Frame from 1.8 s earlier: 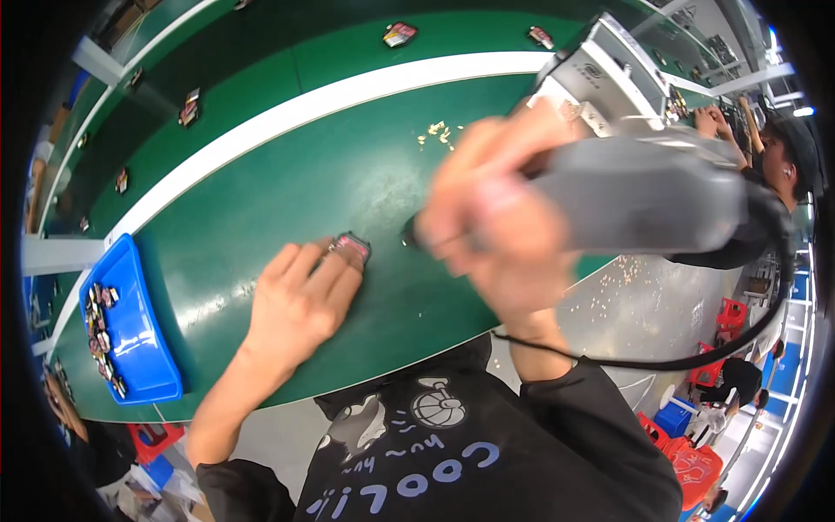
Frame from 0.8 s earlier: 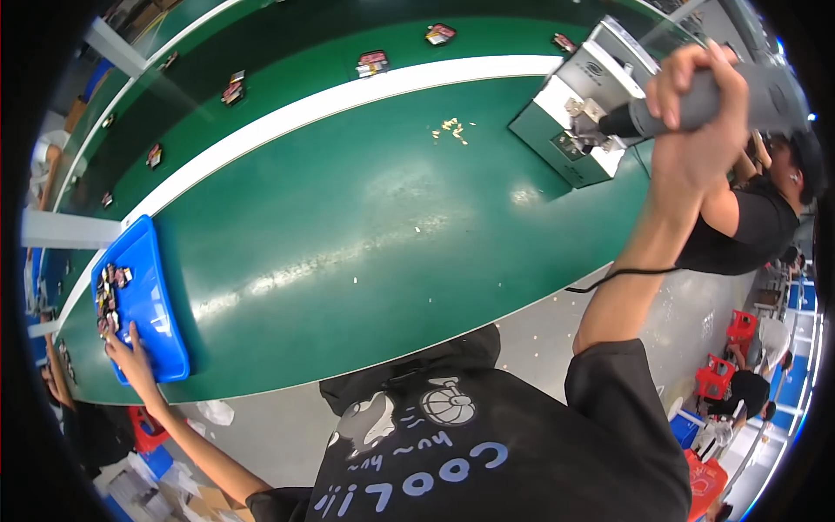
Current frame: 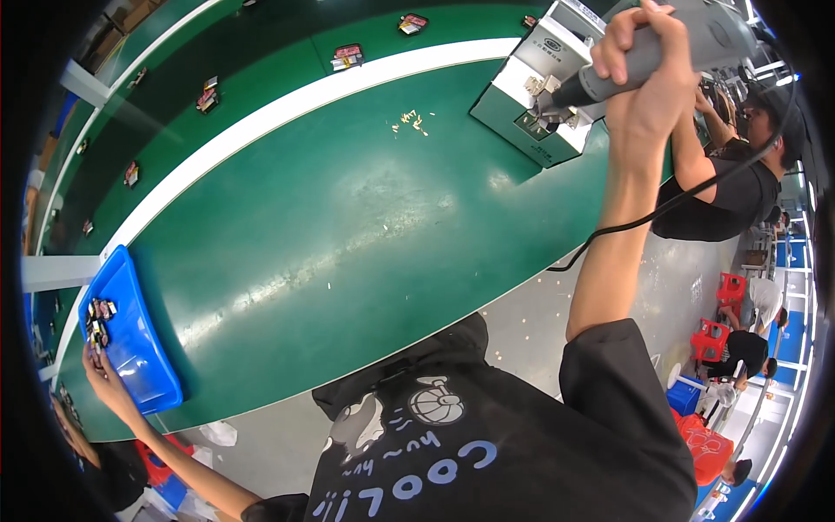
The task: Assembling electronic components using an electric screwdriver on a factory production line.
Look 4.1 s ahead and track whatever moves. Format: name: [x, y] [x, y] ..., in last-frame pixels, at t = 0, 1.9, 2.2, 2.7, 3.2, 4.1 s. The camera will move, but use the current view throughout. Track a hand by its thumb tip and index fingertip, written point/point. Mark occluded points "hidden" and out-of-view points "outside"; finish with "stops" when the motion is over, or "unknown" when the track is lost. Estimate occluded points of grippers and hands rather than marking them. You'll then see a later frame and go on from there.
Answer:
gray electric screwdriver: [646, 59] [400, 204] [399, 198] [420, 156] [674, 71] [644, 54]
small black and pink electronic module: [97, 355] [280, 260] [285, 252] [287, 247] [329, 184] [324, 44]
small black and pink electronic module: [207, 94] [207, 94] [207, 94] [207, 94] [207, 94] [257, 60]
left hand: [104, 354]/[93, 345] [327, 285]/[326, 271] [331, 278]/[329, 269] [333, 285]/[329, 277] [297, 226]/[306, 202] [273, 66]/[275, 43]
right hand: [651, 8]/[638, 24] [426, 125]/[378, 150] [421, 124]/[377, 151] [344, 163]/[363, 162] [692, 33]/[664, 28] [649, 4]/[633, 25]

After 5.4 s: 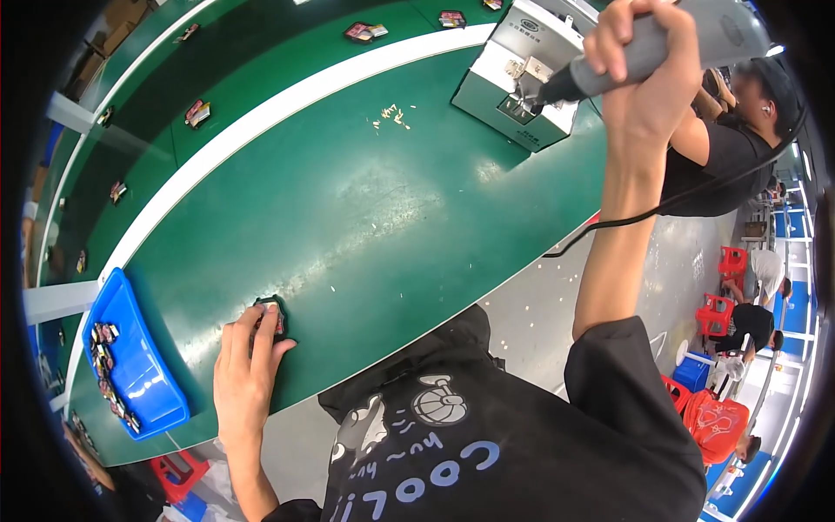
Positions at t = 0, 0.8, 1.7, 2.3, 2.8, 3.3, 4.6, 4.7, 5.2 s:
gray electric screwdriver: [648, 50] [624, 29] [595, 22] [596, 31] [629, 28] [527, 39] [636, 33] [627, 29] [630, 27]
small black and pink electronic module: [270, 316] [278, 310] [281, 317] [285, 307] [293, 296] [302, 281] [387, 246] stops
left hand: [282, 344]/[268, 307] [268, 330]/[267, 304] [271, 338]/[271, 313] [284, 333]/[288, 308] [294, 325]/[295, 301] [301, 315]/[302, 293] [373, 278]/[378, 268] [374, 278]/[382, 261] [377, 277]/[385, 257]
right hand: [664, 4]/[639, 13] outside outside outside outside outside/[511, 3] outside/[618, 5] outside/[612, 3] outside/[616, 2]

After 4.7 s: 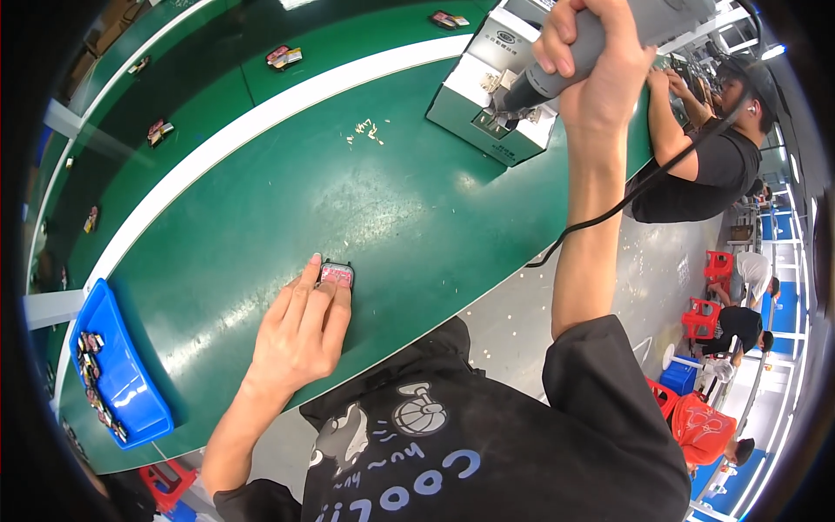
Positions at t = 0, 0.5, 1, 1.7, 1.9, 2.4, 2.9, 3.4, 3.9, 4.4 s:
gray electric screwdriver: [600, 37] [603, 35] [606, 57] [608, 39] [602, 37] [486, 205] [427, 218] [432, 226] [481, 266] [448, 253]
right hand: outside/[583, 8] outside/[588, 6] [630, 1]/[600, 18] outside/[584, 7] outside/[576, 11] [521, 152]/[460, 166] [426, 174]/[391, 186] [332, 242]/[379, 222] [441, 241]/[440, 220] [432, 219]/[420, 216]

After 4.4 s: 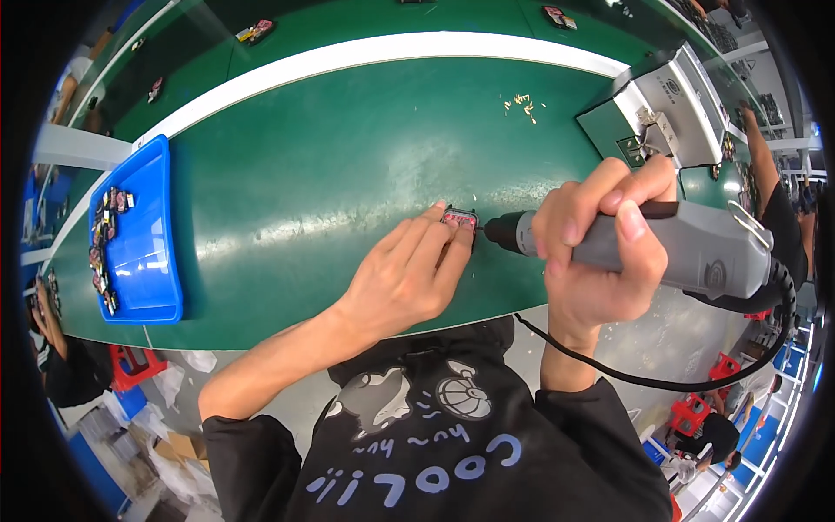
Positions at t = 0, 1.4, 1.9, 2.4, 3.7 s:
gray electric screwdriver: [633, 241] [720, 225] [803, 185] [750, 138] [654, 200]
right hand: [635, 208]/[618, 201] [779, 229]/[756, 199] unknown

